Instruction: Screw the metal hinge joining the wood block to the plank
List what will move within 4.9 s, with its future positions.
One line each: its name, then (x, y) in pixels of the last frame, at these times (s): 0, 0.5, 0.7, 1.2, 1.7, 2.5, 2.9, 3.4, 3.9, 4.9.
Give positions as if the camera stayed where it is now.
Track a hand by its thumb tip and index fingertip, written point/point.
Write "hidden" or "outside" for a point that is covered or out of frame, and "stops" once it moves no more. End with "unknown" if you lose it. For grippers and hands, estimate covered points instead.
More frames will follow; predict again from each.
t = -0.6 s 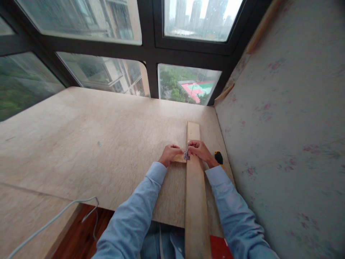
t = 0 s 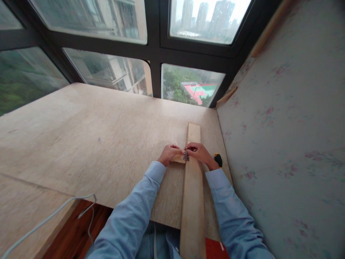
yellow and black screwdriver: (219, 162) (219, 162) (219, 162) (219, 162) (219, 162) (220, 170) (213, 164) (212, 138) (203, 138) (200, 141)
right hand: (186, 151)/(185, 151) (185, 152)/(183, 153) (184, 152)/(183, 152) (186, 151)/(184, 152) (184, 151)/(186, 154) (214, 159)/(219, 159) (208, 154)/(208, 152) (223, 133)/(223, 123) (213, 134)/(214, 125) (198, 141)/(208, 128)

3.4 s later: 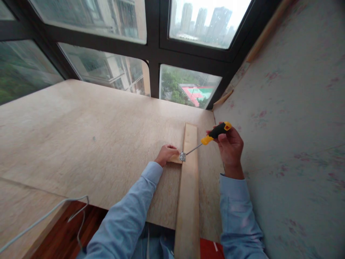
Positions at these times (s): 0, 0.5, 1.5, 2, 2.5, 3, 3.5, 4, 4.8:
yellow and black screwdriver: (209, 139) (200, 138) (197, 141) (197, 139) (198, 140) (198, 139) (197, 141) (196, 141) (195, 138)
right hand: (219, 134)/(219, 125) (209, 135)/(210, 126) (195, 141)/(204, 129) (196, 140)/(202, 129) (196, 140)/(202, 126) (193, 140)/(205, 126) (190, 139)/(201, 129) (189, 140)/(201, 134) (190, 140)/(197, 130)

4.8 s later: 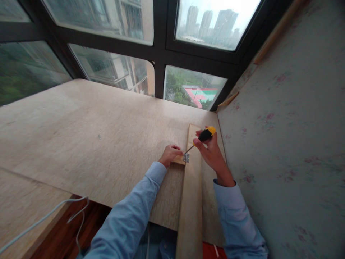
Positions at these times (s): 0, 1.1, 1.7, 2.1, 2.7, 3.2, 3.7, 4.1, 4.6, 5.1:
right hand: (195, 141)/(202, 131) (195, 141)/(200, 127) (195, 143)/(198, 130) (193, 143)/(200, 132) (192, 145)/(201, 130) (193, 141)/(201, 132) (193, 140)/(200, 134) (192, 139)/(203, 136) stops

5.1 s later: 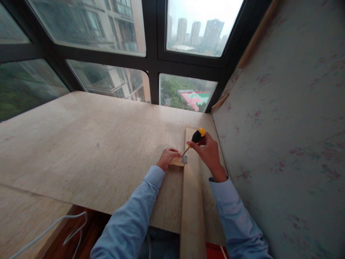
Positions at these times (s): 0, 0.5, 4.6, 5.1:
yellow and black screwdriver: (194, 140) (202, 143) (208, 160) (208, 160)
small metal screw: (98, 145) (98, 145) (162, 160) (184, 158)
right hand: (189, 141)/(196, 139) (199, 138)/(203, 138) (164, 161)/(161, 160) (186, 157)/(184, 157)

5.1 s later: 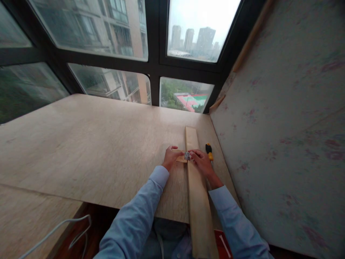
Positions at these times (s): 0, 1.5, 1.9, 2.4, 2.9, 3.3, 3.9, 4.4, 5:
yellow and black screwdriver: (210, 155) (210, 155) (210, 155) (210, 155) (210, 155) (210, 155) (211, 152) (213, 144) (200, 139)
right hand: (191, 153)/(188, 153) (192, 153)/(193, 151) (189, 156)/(187, 155) (189, 157)/(183, 155) (187, 158)/(184, 157) (191, 154)/(190, 152) (208, 149)/(208, 151) (210, 147)/(211, 142) (198, 142)/(197, 139)

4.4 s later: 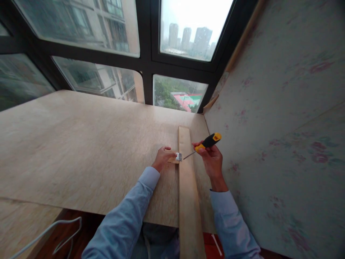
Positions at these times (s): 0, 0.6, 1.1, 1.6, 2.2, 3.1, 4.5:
yellow and black screwdriver: (203, 145) (190, 139) (189, 141) stops
right hand: (200, 148)/(201, 143) (188, 144)/(187, 140) (187, 146)/(187, 141) (187, 146)/(186, 141) (184, 146)/(188, 141) (182, 146)/(189, 138) (183, 147)/(185, 136)

